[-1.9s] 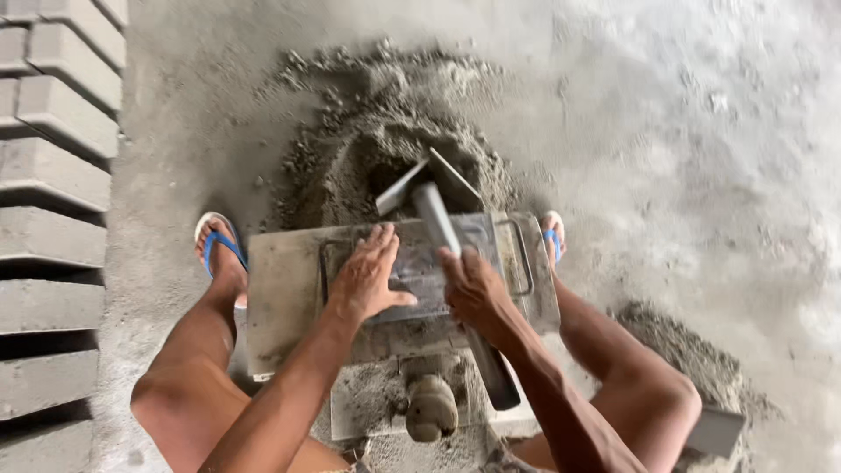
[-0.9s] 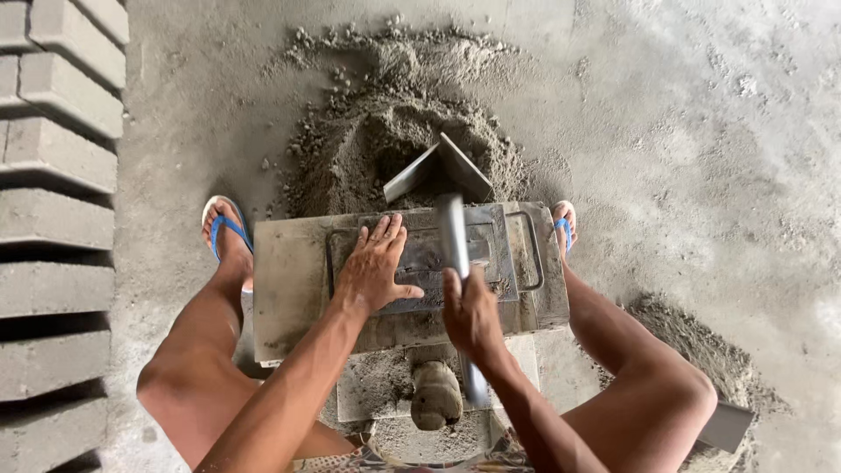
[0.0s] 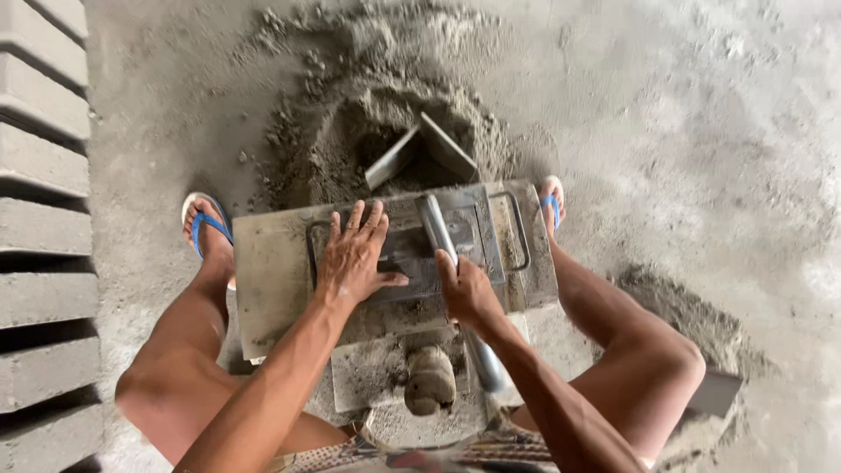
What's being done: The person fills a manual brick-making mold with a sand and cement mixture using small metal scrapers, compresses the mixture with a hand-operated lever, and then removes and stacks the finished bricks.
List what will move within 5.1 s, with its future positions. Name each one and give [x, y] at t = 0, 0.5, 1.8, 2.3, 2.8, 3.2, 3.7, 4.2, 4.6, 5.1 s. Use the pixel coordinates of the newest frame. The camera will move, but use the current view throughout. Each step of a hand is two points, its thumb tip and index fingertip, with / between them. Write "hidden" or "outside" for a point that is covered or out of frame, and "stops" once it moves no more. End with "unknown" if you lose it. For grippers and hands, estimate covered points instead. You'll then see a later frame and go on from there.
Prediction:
steel pipe: [460, 292] [452, 284] [535, 284] [533, 236] stops
metal brick mold with handles: [415, 247] [415, 247] [415, 247] [423, 245] [434, 299] [412, 189] [451, 400] [444, 363] [440, 361] [429, 356]
metal mold lid plate: [413, 246] [413, 246] [413, 246] [413, 246] [434, 300] [410, 183] [451, 403] [456, 423] [445, 430] [455, 384]
left hand: [408, 286]/[383, 221] [409, 286]/[382, 223] [363, 222]/[337, 210] [322, 216]/[324, 241] [324, 283]/[328, 302] [315, 152]/[310, 172] [356, 341]/[350, 354] [363, 352]/[365, 376] [357, 362]/[355, 377] [477, 432]/[457, 383]
right hand: [442, 254]/[441, 279] [429, 246]/[430, 277] [522, 252]/[511, 283] [535, 237]/[542, 224] [498, 223]/[495, 226] [493, 138]/[489, 149] [556, 354]/[545, 357] [519, 329]/[516, 344] [512, 342]/[518, 347] [516, 424]/[519, 383]

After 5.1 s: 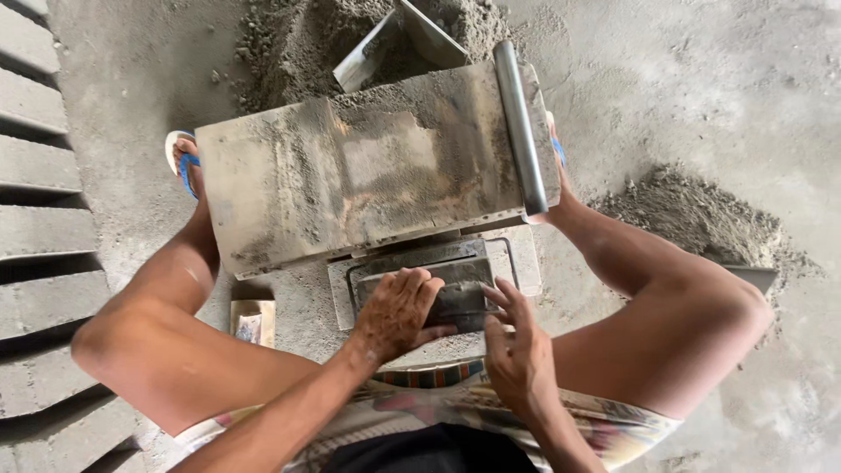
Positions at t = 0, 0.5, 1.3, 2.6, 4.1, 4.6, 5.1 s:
metal mold lid plate: [440, 296] [443, 285] [221, 180] hidden hidden hidden hidden
fresh cement brick: [443, 312] [443, 312] [443, 312] [264, 37] hidden outside outside
left hand: [458, 337]/[436, 289] [450, 319]/[425, 275] [258, 185]/[215, 189] outside/[85, 34] unknown
right hand: [494, 322]/[499, 281] [485, 312]/[488, 267] [271, 151]/[251, 135] outside unknown

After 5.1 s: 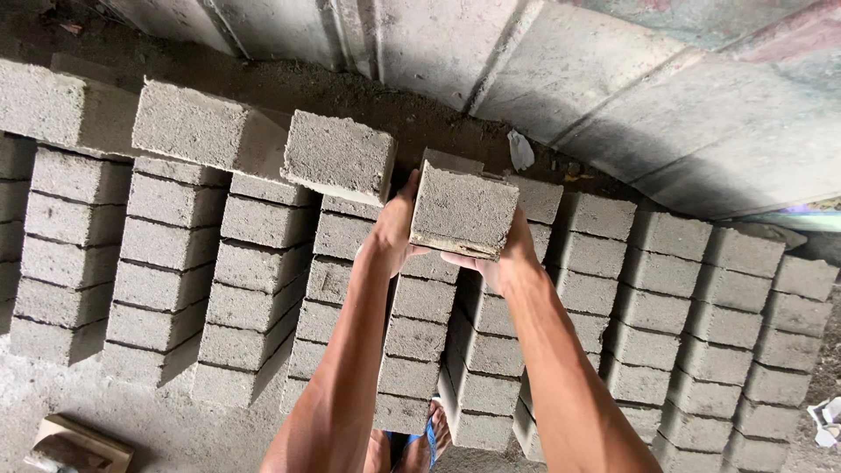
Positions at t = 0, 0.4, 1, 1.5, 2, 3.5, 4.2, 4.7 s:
fresh cement brick: [463, 208] [471, 197] [478, 191] [467, 194] [467, 194] hidden hidden hidden
black rectangular base plate: [453, 247] [462, 240] [463, 239] [457, 255] outside outside outside outside
left hand: [422, 178]/[413, 193] [427, 171]/[422, 191] [434, 171]/[424, 191] [407, 238]/[411, 237] outside outside outside outside
right hand: [509, 191]/[474, 204] [506, 188]/[472, 203] [513, 184]/[474, 204] [489, 266]/[482, 261] outside outside outside outside

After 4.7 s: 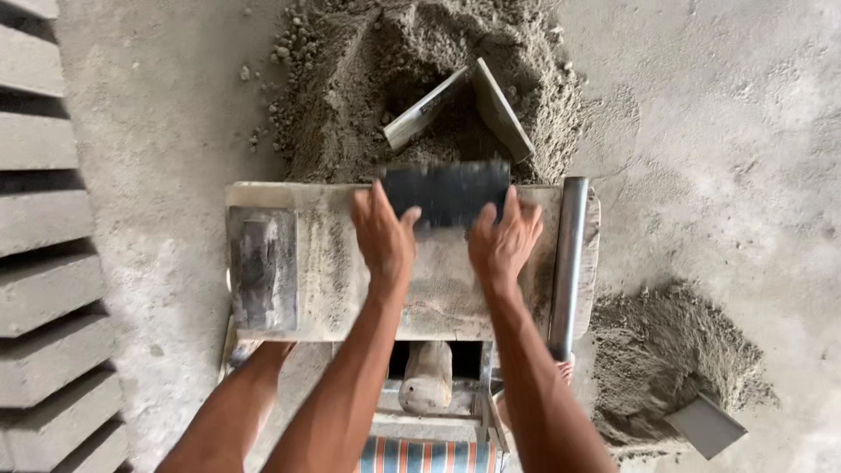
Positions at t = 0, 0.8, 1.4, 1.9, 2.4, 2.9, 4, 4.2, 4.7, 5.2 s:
metal brick mold with handles: [434, 368] [434, 368] [437, 354] [438, 361] [442, 332] [450, 242] stops
black rectangular base plate: [445, 194] [440, 251] [445, 252] [445, 252] [445, 252] hidden hidden hidden hidden hidden
small metal scraper: [426, 109] [426, 109] [426, 109] [426, 109] [426, 109] [426, 109] outside [436, 61] [379, 110] [389, 82]
small metal scraper: [503, 110] [503, 110] [503, 110] [503, 110] [503, 110] [503, 110] [502, 3] [480, 63] [481, 96] [484, 87]
left hand: [417, 221]/[377, 194] [378, 289]/[373, 284] [355, 356]/[352, 347] [367, 349]/[367, 352] [298, 321]/[322, 331] [320, 195]/[317, 197] [421, 15]/[420, 18] [411, 89]/[410, 97] [375, 135]/[369, 130] [386, 120]/[379, 108]
right hand: [488, 221]/[511, 200] [510, 287]/[507, 289] [514, 367]/[510, 343] [508, 358]/[514, 353] [583, 336]/[556, 328] [580, 222]/[570, 226] [512, 36]/[515, 40] [496, 85]/[493, 98] [475, 110]/[478, 136] [482, 108]/[473, 127]

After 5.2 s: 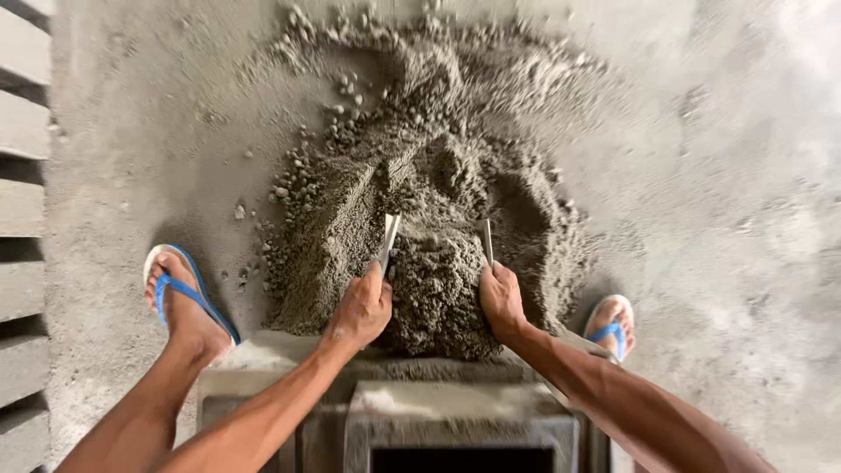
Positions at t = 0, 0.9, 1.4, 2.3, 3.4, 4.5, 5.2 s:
metal brick mold with handles: [460, 440] [460, 440] [460, 440] [460, 440] [452, 472] outside outside
small metal scraper: [389, 250] [439, 319] [468, 370] [403, 390] [297, 332] [424, 245] [424, 245]
small metal scraper: [488, 247] [573, 344] outside [550, 414] [612, 368] [430, 165] [430, 165]
left hand: [386, 291]/[378, 272] [404, 449]/[401, 414] [416, 467]/[437, 432] outside [295, 415]/[278, 387] outside outside
right hand: [487, 271]/[478, 287] outside outside outside [617, 446]/[622, 459] outside outside

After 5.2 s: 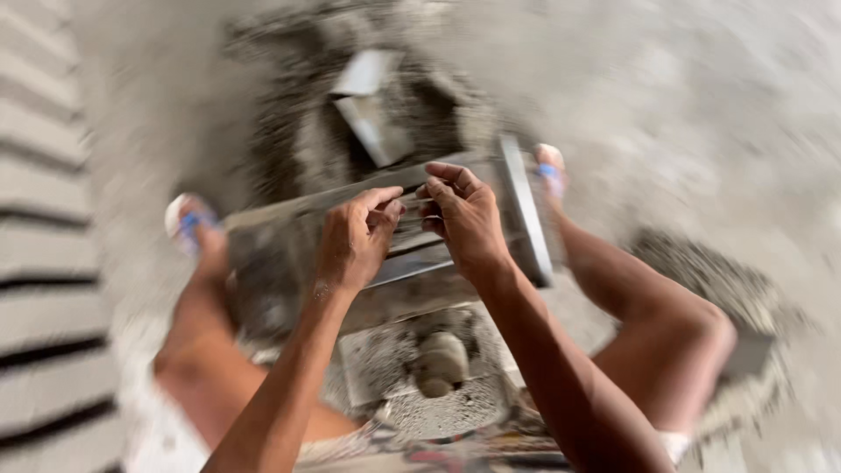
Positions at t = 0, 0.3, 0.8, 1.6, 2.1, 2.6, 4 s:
steel pipe: [526, 210] [526, 210] [526, 210] [526, 210] [539, 216] [605, 139] [463, 263]
wooden tamper block with handle: [262, 409] [262, 409] [252, 423] [297, 213] [435, 196] [433, 204] [424, 211]
left hand: [402, 208]/[406, 196] [126, 321]/[144, 314] [284, 400]/[258, 392] [352, 217]/[321, 186] [481, 223]/[455, 191] [470, 221]/[452, 187] [407, 259]/[383, 194]
right hand: [434, 182]/[432, 177] [135, 298]/[145, 296] [172, 402]/[180, 404] [511, 163]/[512, 156] [528, 197]/[547, 196] [592, 98]/[580, 122] [451, 226]/[445, 261]

